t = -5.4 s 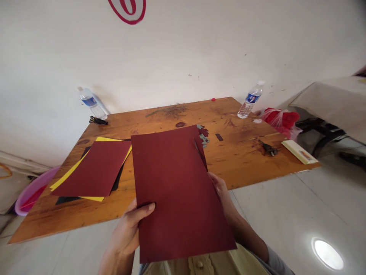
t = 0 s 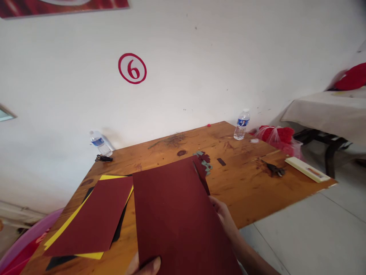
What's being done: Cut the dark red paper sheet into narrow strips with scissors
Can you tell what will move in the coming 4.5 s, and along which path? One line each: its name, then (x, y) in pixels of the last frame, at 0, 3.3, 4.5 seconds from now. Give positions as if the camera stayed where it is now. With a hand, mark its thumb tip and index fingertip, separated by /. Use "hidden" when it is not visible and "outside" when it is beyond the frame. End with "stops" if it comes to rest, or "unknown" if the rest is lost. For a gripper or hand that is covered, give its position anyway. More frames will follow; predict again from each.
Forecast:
dark red paper sheet: hidden (180, 222) (173, 187)
red-handled scissors: (205, 189) (204, 187) (195, 169)
right hand: (200, 203)/(197, 206) (195, 188)/(199, 196) (192, 165)/(192, 174)

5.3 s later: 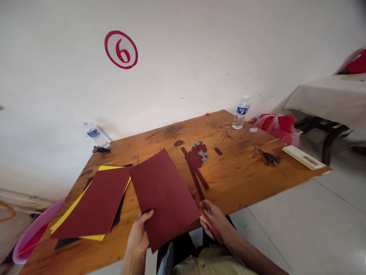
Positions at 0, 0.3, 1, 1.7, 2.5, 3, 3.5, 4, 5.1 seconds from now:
dark red paper sheet: (164, 196) (162, 193) (148, 167) (153, 170) stops
red-handled scissors: (205, 210) (208, 203) (216, 214) (216, 211) (215, 212) (215, 210) (215, 211) (216, 212) (216, 215)
left hand: (156, 211)/(155, 200) (154, 208)/(151, 197) (144, 187)/(140, 175) (148, 188)/(145, 176) (150, 188)/(147, 178) (149, 188)/(145, 177) (149, 189)/(144, 176) (149, 188)/(143, 178) (148, 191)/(145, 179)
right hand: (193, 206)/(198, 212) (203, 205)/(204, 210) (214, 230)/(218, 229) (213, 226)/(216, 223) (214, 228)/(214, 221) (213, 225)/(213, 220) (213, 227)/(213, 222) (215, 230)/(213, 223) (212, 230)/(212, 226)

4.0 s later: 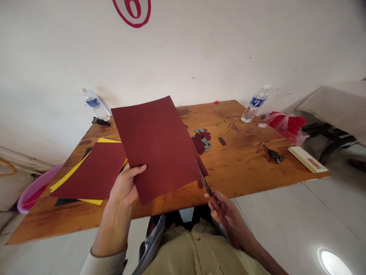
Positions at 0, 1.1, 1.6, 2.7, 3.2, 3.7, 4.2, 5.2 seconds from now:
left hand: (150, 164)/(145, 154) (148, 167)/(147, 155) (150, 166)/(147, 153) (149, 167)/(147, 153) (149, 167)/(147, 152) (150, 167)/(149, 155) (150, 167)/(149, 155) (152, 168)/(152, 158)

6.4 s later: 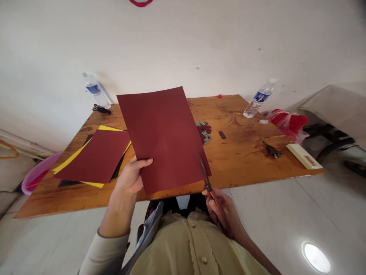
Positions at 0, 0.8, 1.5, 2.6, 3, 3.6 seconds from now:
dark red paper sheet: (162, 139) (166, 157) (163, 174) (172, 178) (171, 176) (171, 174)
red-handled scissors: (210, 189) (214, 206) hidden (211, 222) (207, 212) (206, 210)
left hand: (155, 160)/(153, 147) (158, 178)/(156, 166) (154, 195)/(154, 176) (162, 197)/(161, 178) (162, 193)/(161, 176) (162, 189)/(159, 174)
right hand: (205, 200)/(203, 196) (207, 215)/(204, 210) unknown

